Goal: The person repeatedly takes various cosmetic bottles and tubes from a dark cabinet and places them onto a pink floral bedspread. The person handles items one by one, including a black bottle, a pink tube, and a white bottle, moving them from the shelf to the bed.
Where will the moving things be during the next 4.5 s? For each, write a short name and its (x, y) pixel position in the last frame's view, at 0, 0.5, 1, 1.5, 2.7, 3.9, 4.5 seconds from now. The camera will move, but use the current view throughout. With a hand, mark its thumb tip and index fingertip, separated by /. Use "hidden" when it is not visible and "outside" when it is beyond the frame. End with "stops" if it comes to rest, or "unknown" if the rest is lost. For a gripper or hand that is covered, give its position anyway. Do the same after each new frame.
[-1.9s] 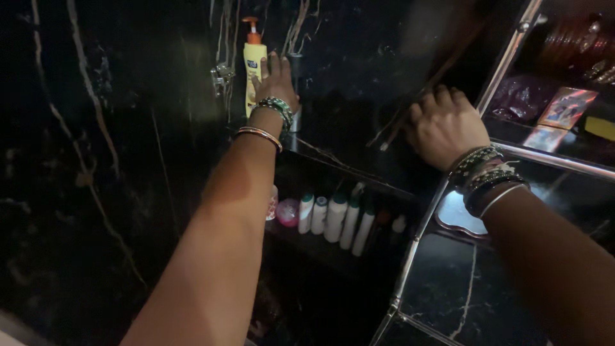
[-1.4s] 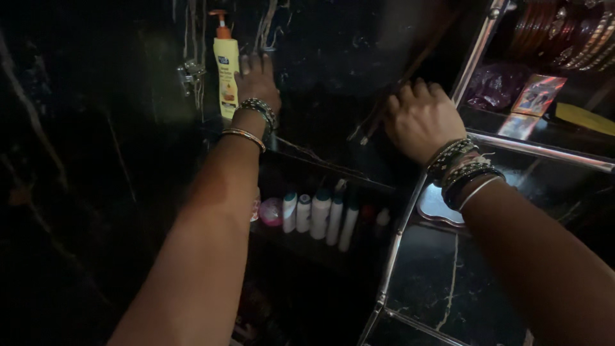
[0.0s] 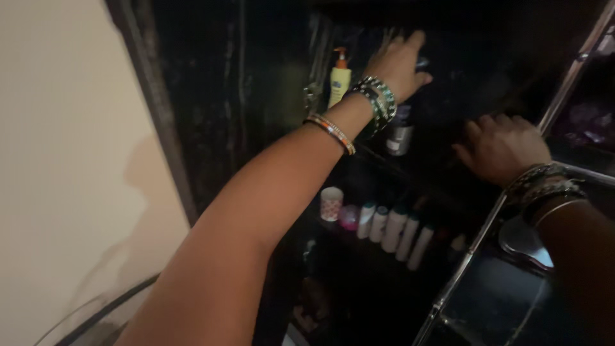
dark spray bottle with black cap and silver label: (406, 110) (388, 98) (165, 141) hidden hidden hidden hidden
left hand: (428, 81)/(418, 38) (414, 41)/outside (188, 53)/outside unknown
right hand: (456, 150)/(476, 134) (374, 107)/(412, 54) (116, 142)/(172, 56) unknown

